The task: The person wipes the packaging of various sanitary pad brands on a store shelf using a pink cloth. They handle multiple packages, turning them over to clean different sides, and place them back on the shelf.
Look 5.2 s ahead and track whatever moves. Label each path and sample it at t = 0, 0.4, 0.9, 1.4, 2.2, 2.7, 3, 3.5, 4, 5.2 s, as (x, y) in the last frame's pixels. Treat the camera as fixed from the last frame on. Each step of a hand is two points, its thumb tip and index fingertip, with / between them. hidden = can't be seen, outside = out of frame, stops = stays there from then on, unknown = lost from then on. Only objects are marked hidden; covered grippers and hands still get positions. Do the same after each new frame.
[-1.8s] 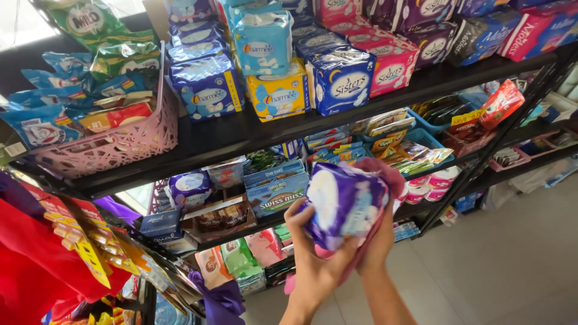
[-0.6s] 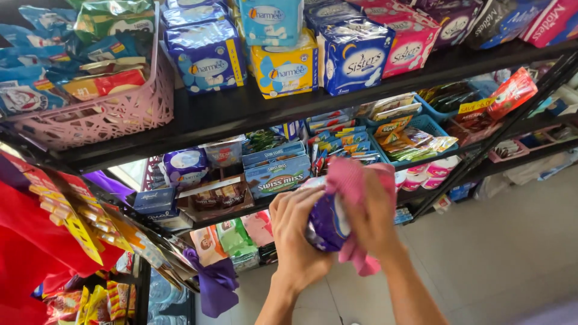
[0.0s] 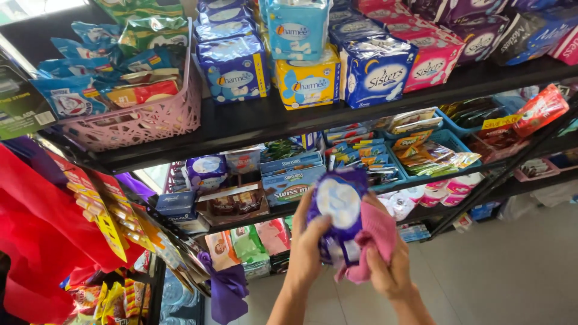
pink cloth: (375, 237) (357, 244) (362, 206) (397, 188) (479, 241) (506, 237) (499, 273) (503, 263) (469, 262) (357, 278)
purple Charmee pad pack: (337, 215) (328, 226) (334, 235) (363, 244) (433, 249) (449, 236) (425, 239) (447, 249) (413, 235) (332, 248)
left hand: (327, 219)/(320, 188) (311, 228)/(317, 191) (311, 245)/(311, 217) (337, 249)/(334, 207) (414, 259)/(394, 220) (435, 248)/(412, 204) (420, 249)/(402, 212) (434, 244)/(424, 211) (426, 254)/(383, 225) (345, 274)/(296, 234)
right hand: (380, 239)/(381, 206) (363, 232)/(360, 194) (355, 216)/(344, 188) (397, 211)/(380, 190) (477, 243)/(462, 215) (506, 250)/(488, 208) (505, 281)/(478, 230) (509, 270)/(492, 220) (492, 261)/(457, 221) (380, 254)/(361, 225)

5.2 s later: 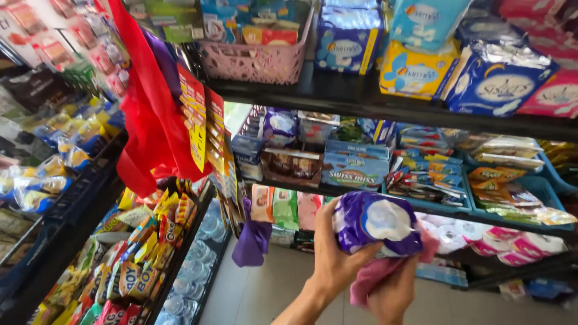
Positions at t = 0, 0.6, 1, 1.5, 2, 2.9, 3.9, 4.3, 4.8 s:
pink cloth: (388, 266) (432, 230) (445, 235) (382, 281) (356, 261) (290, 213) (287, 74) (328, 62) (329, 55)
purple Charmee pad pack: (377, 226) (386, 247) (390, 255) (388, 227) (349, 206) (354, 146) outside outside outside
left hand: (382, 253)/(348, 202) (374, 254)/(355, 213) (369, 246)/(365, 221) (380, 247)/(355, 213) (342, 221)/(321, 197) (324, 161)/(321, 130) outside (365, 7)/(362, 10) (363, 11)/(355, 11)
right hand: (422, 253)/(410, 223) (436, 247)/(418, 218) (448, 258)/(426, 222) (440, 263)/(417, 226) (369, 290)/(361, 258) (362, 144)/(368, 113) unknown

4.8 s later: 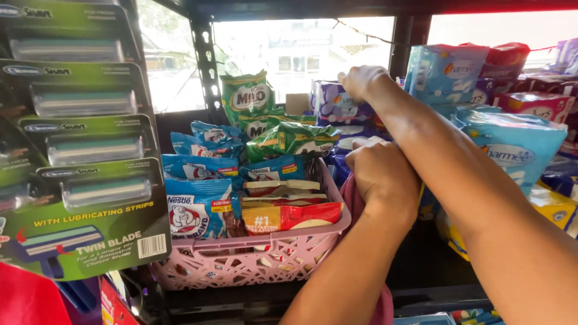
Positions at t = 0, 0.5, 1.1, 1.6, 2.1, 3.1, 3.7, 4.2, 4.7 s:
pink cloth: (354, 212) (350, 222) outside outside outside outside outside outside hidden
blue Charmee pad pack with yellow stripe: (392, 276) (392, 276) (392, 276) (392, 276) (392, 276) (430, 295) outside outside outside
right hand: (353, 97)/(344, 79) (365, 95)/(358, 78) outside outside outside outside outside outside unknown

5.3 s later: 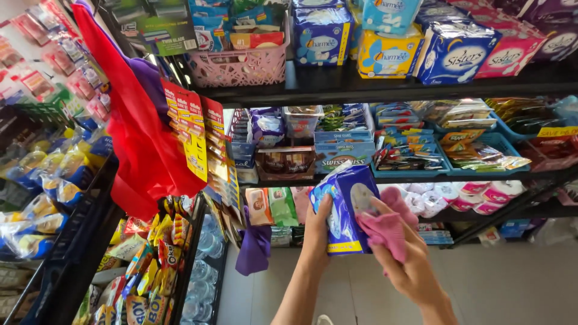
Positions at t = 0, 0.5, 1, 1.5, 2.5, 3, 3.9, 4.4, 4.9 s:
pink cloth: (388, 224) (375, 213) (370, 210) (374, 198) (379, 181) (372, 195) (392, 195) (379, 202) (399, 218)
blue Charmee pad pack with yellow stripe: (348, 209) (346, 224) (341, 193) (343, 188) (348, 192) (351, 220) (354, 215) (340, 199) (347, 197)
left hand: (330, 198)/(335, 190) (343, 209)/(336, 196) (338, 196)/(311, 173) (324, 185)/(335, 177) (358, 208)/(344, 171) (366, 237)/(367, 199) (349, 206)/(335, 185) (347, 191)/(326, 164) (317, 177)/(334, 171)
right hand: (378, 239)/(373, 219) (356, 226)/(355, 198) (366, 199)/(362, 182) (366, 205)/(364, 182) (370, 213)/(360, 182) (361, 199)/(343, 177) (373, 189)/(378, 158) (373, 190)/(369, 165) (394, 179)/(370, 154)

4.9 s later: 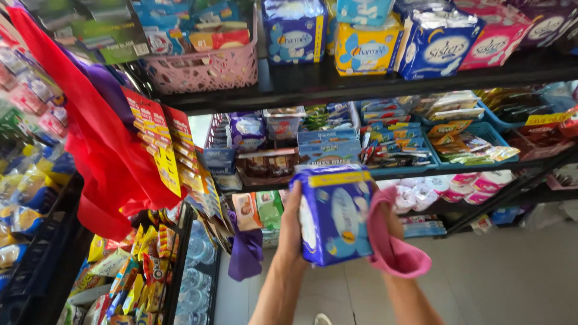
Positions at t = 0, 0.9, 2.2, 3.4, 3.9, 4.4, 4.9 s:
pink cloth: (394, 239) (398, 201) (363, 239) (363, 105) (339, 132) (317, 200) (271, 163)
blue Charmee pad pack with yellow stripe: (336, 215) (351, 234) (367, 203) (305, 37) (299, 54) stops
left hand: (303, 190)/(322, 181) (348, 249)/(307, 220) (308, 189)/(311, 185) (291, 61)/(258, 26) (327, 124)/(318, 110) (300, 187)/(297, 185) (224, 157)/(223, 156)
right hand: (387, 195)/(360, 166) (425, 184)/(403, 156) (396, 194)/(380, 185) (322, 66)/(335, 61) (356, 95)/(352, 87) (320, 192)/(308, 194) (273, 154)/(267, 153)

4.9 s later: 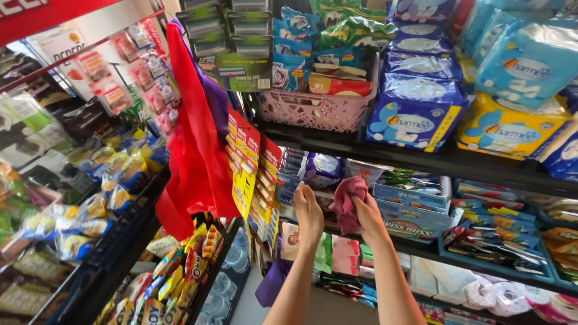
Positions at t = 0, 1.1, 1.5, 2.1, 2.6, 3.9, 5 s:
pink cloth: (349, 203) (334, 177) (339, 188) (377, 218) (511, 309) (472, 296) outside
purple Charmee pad pack: (322, 169) (318, 153) (328, 162) (364, 192) (512, 311) (462, 316) (518, 279)
left hand: (310, 187)/(306, 184) (323, 161)/(306, 150) (323, 183)/(313, 172) (358, 223)/(338, 195) outside/(439, 276) outside/(436, 268) (486, 296)/(463, 263)
right hand: (353, 195)/(347, 191) (338, 171)/(341, 163) (342, 185)/(353, 176) (382, 212)/(389, 199) (536, 300)/(518, 277) (460, 304)/(452, 269) (530, 321)/(539, 288)

